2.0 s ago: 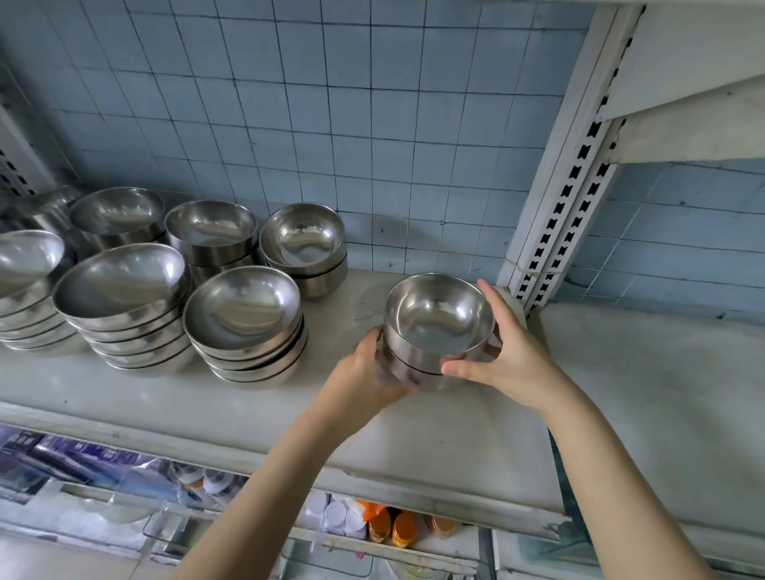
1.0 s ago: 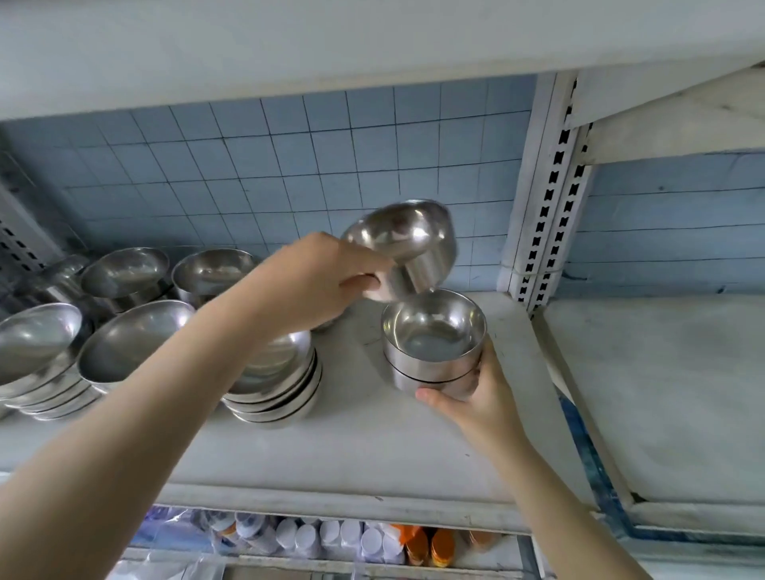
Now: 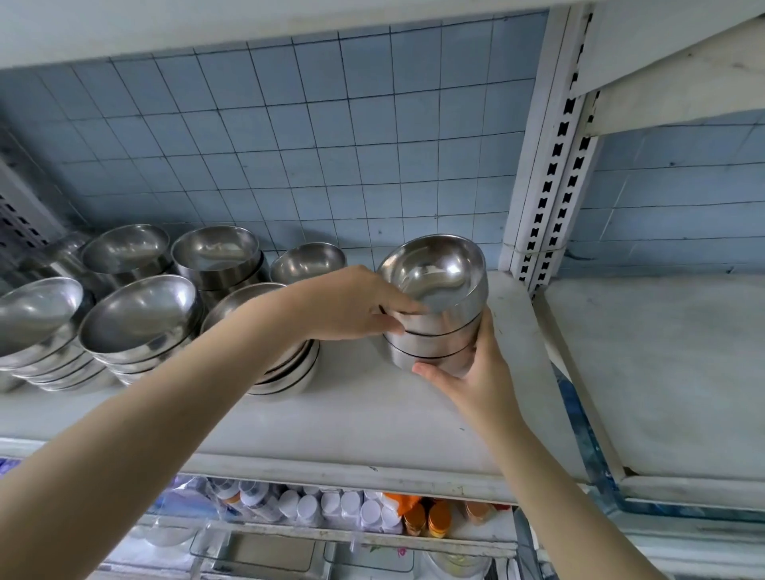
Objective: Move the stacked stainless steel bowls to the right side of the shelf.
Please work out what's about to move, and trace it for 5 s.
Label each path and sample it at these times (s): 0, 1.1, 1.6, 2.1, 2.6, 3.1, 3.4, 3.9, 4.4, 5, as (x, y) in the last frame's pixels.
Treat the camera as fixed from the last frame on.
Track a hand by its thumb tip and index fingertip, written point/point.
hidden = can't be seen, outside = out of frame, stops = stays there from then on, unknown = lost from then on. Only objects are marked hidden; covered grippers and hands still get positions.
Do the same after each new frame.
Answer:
deep steel bowl: (430, 362) (425, 363) (425, 363) (428, 363) (375, 330) (374, 328) (374, 327) (376, 330) (404, 316) (453, 299)
deep steel bowl: (432, 344) (425, 345) (425, 345) (430, 345) (379, 312) (376, 312) (375, 312) (376, 313) (405, 299) (459, 279)
deep steel bowl: (434, 283) (429, 288) (429, 320) (432, 321) (382, 292) (381, 293) (378, 292) (379, 294) (408, 280) (462, 259)
deep steel bowl: (308, 264) (326, 223) (429, 251) (438, 265) (371, 233) (370, 232) (370, 234) (375, 267) (407, 253) (466, 234)
deep steel bowl: (216, 256) (216, 256) (216, 256) (216, 256) (212, 261) (218, 249) (239, 140) (364, 199) (409, 196) (472, 180)
left hand: (402, 324)/(429, 307) (317, 253)/(336, 231) (401, 281)/(421, 274) (396, 298)/(428, 252) (264, 241)/(233, 257) (253, 238)/(236, 242) (269, 179)/(267, 191) (358, 235)/(358, 239) (344, 221)/(353, 167) (395, 271)/(407, 230)
right hand: (412, 367)/(471, 299) (446, 314)/(485, 264) (438, 324)/(480, 257) (422, 364)/(461, 279) (365, 336)/(410, 273) (357, 329)/(415, 277) (354, 328)/(414, 276) (357, 326)/(419, 273) (385, 313)/(446, 257) (450, 301)/(494, 241)

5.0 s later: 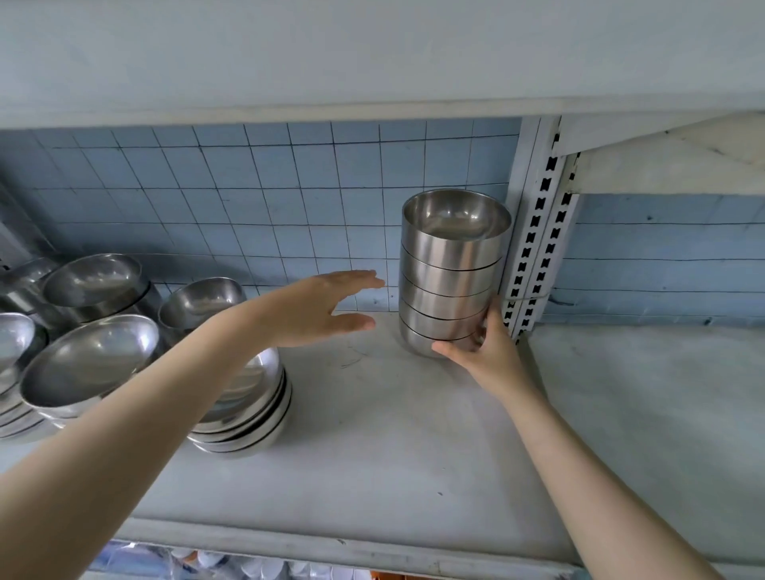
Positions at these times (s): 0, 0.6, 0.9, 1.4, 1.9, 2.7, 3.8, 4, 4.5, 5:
stack of small shallow steel bowls: (245, 404) (245, 404) (246, 381) (354, 314) (361, 313) (386, 319) stops
deep steel bowl: (201, 306) (201, 306) (201, 306) (201, 306) (201, 306) (170, 304) (229, 395) (227, 401) (223, 392) (234, 398)
deep steel bowl: (94, 285) (94, 285) (94, 285) (94, 285) (94, 285) (94, 287) (248, 344) (242, 350) (242, 339) (246, 344)
deep steel bowl: (126, 310) (126, 310) (126, 310) (126, 310) (126, 310) (126, 310) (126, 310) (126, 310) (119, 307) (131, 290)
left hand: (374, 322)/(388, 277) (242, 464)/(191, 386) (219, 461)/(163, 406) (322, 370)/(304, 330) (327, 361)/(303, 316) (134, 285)/(121, 292) (214, 360)/(186, 360) (198, 369)/(217, 364) (136, 313)/(108, 321) (101, 278)/(112, 280)
right hand: (432, 348)/(478, 287) (315, 378)/(325, 347) (281, 371)/(266, 351) (373, 306)/(358, 298) (368, 327)/(380, 314) (183, 339)/(211, 291) (214, 407)/(287, 330) (212, 407)/(295, 326) (211, 387)/(295, 324) (215, 402)/(286, 329)

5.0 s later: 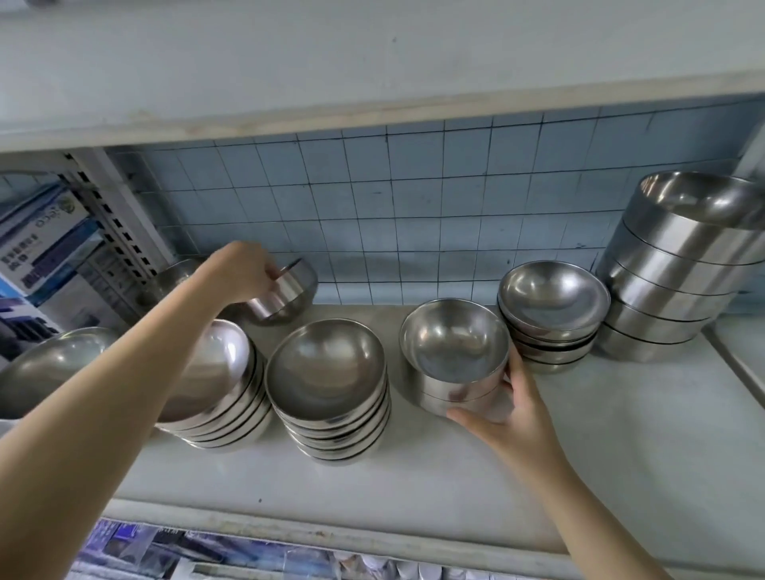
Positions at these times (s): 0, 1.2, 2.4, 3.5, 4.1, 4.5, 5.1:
deep steel bowl: (454, 347) (458, 393) (458, 393) (458, 393) (458, 393) (458, 393) (452, 388)
deep steel bowl: (280, 291) (459, 342) hidden (459, 350) (459, 350) (459, 350) (451, 333)
deep steel bowl: (174, 279) (174, 279) (185, 289) (406, 258) (625, 436) stops
deep steel bowl: hidden hidden (180, 324) (388, 415) (657, 554) (615, 508) (615, 508)
left hand: (270, 280)/(274, 281) (341, 305)/(347, 274) (174, 299)/(175, 301) (374, 259)/(347, 231) (641, 516)/(570, 405) (549, 476)/(475, 419) (473, 401)/(402, 355)
right hand: (445, 411)/(490, 329) (444, 332)/(456, 281) (193, 283)/(222, 296) (474, 254)/(461, 271) (688, 438)/(654, 424) (706, 414)/(708, 362) (457, 377)/(446, 266)

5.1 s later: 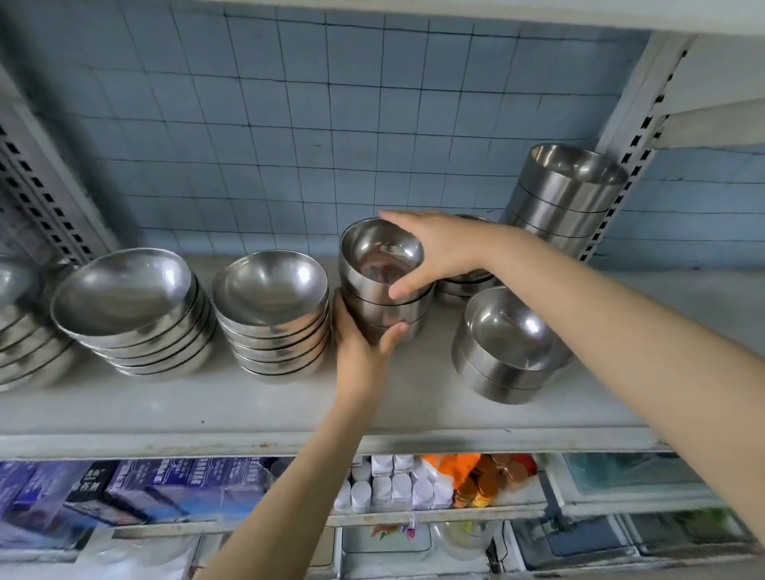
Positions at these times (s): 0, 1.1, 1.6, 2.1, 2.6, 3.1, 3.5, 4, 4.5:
deep steel bowl: (385, 334) (389, 342) (390, 340) (389, 343) (388, 343) (388, 341) (390, 342) (398, 346) (399, 345)
deep steel bowl: (385, 313) (390, 323) (390, 323) (389, 324) (391, 324) (390, 323) (392, 323) (398, 328) (399, 328)
deep steel bowl: (385, 261) (393, 271) (392, 292) (392, 300) (393, 299) (393, 299) (392, 299) (401, 305) (401, 306)
deep steel bowl: (514, 335) (505, 333) (408, 219) (388, 245) (397, 245) (396, 244) (393, 245) (405, 280) (404, 278)
deep steel bowl: (497, 383) (497, 383) (497, 383) (497, 383) (497, 383) (502, 359) (492, 213) (393, 217) (395, 216)
left hand: (402, 323)/(341, 289) (409, 328)/(348, 293) (404, 330)/(343, 289) (404, 332)/(341, 289) (410, 334)/(345, 289) (410, 337)/(345, 288) (412, 340)/(353, 291) (414, 342)/(347, 293) (418, 340)/(347, 293)
right hand: (390, 294)/(381, 206) (503, 382)/(493, 278) (392, 248)/(403, 163) (375, 279)/(377, 192) (481, 376)/(492, 271) (483, 386)/(501, 293) (473, 234)/(500, 135) (377, 246)/(389, 160) (381, 247)/(385, 159)

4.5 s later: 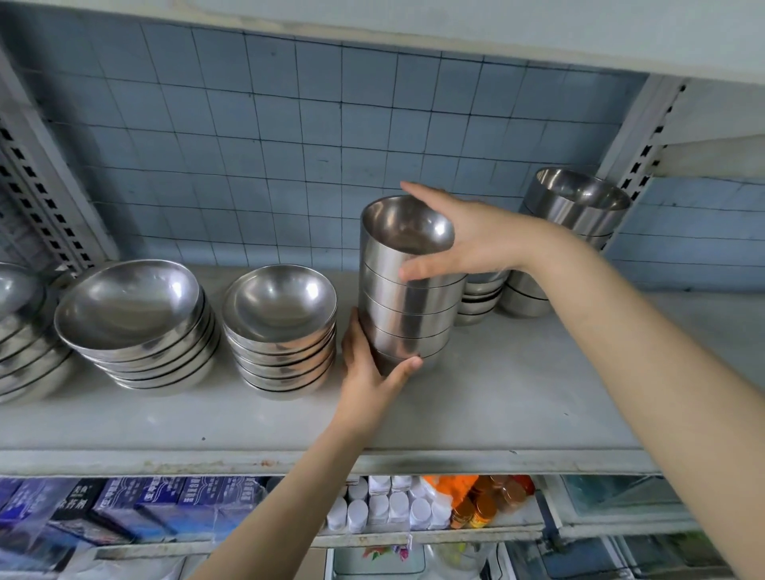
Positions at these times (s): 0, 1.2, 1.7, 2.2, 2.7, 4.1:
deep steel bowl: (404, 362) (425, 399) (484, 487) outside outside (673, 311)
deep steel bowl: (405, 346) (429, 382) (494, 464) outside outside (673, 294)
deep steel bowl: (408, 323) (433, 362) (510, 432) outside outside (677, 275)
deep steel bowl: (410, 295) (438, 335) (529, 394) outside outside (686, 253)
deep steel bowl: (412, 238) (462, 267) (595, 332) outside outside (728, 218)
left hand: (425, 358)/(353, 308) (405, 284)/(408, 287) (489, 325)/(502, 322) outside outside (668, 223)/(637, 250)
right hand: (396, 267)/(398, 179) (504, 283)/(463, 293) (683, 345)/(605, 325) outside outside (733, 231)/(729, 239)

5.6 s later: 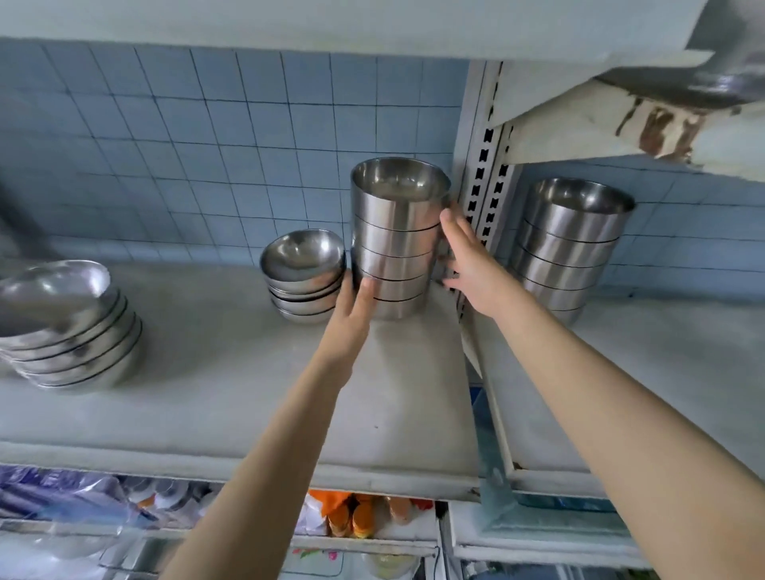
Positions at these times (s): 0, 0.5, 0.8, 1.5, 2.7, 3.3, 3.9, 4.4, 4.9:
deep steel bowl: (394, 307) (393, 329) (393, 350) (394, 351) (615, 429) (666, 367) (625, 325) stops
deep steel bowl: (393, 288) (391, 310) (391, 330) (392, 332) (631, 411) (683, 347) (634, 304) stops
deep steel bowl: (393, 267) (387, 287) (387, 306) (389, 308) (650, 387) (700, 324) (645, 284) (648, 281) (641, 282)
deep steel bowl: (396, 242) (386, 261) (389, 280) (391, 282) (673, 357) (720, 297) (656, 260) (663, 255) (653, 256)
deep steel bowl: (400, 193) (390, 209) (394, 224) (397, 226) (727, 287) (760, 245) (678, 213) (690, 211) (677, 211)
left hand: (371, 273)/(353, 260) (351, 278)/(366, 274) (347, 310)/(350, 293) (367, 329)/(347, 290) (643, 426)/(576, 336) (704, 351)/(654, 304) (651, 307)/(611, 276) (657, 293)/(601, 275) (639, 297)/(600, 272)
right hand: (439, 203)/(445, 199) (420, 243)/(444, 211) (438, 256)/(453, 227) (417, 237)/(426, 214) outside outside (764, 219)/(702, 208) outside/(694, 219) (740, 216)/(699, 218)

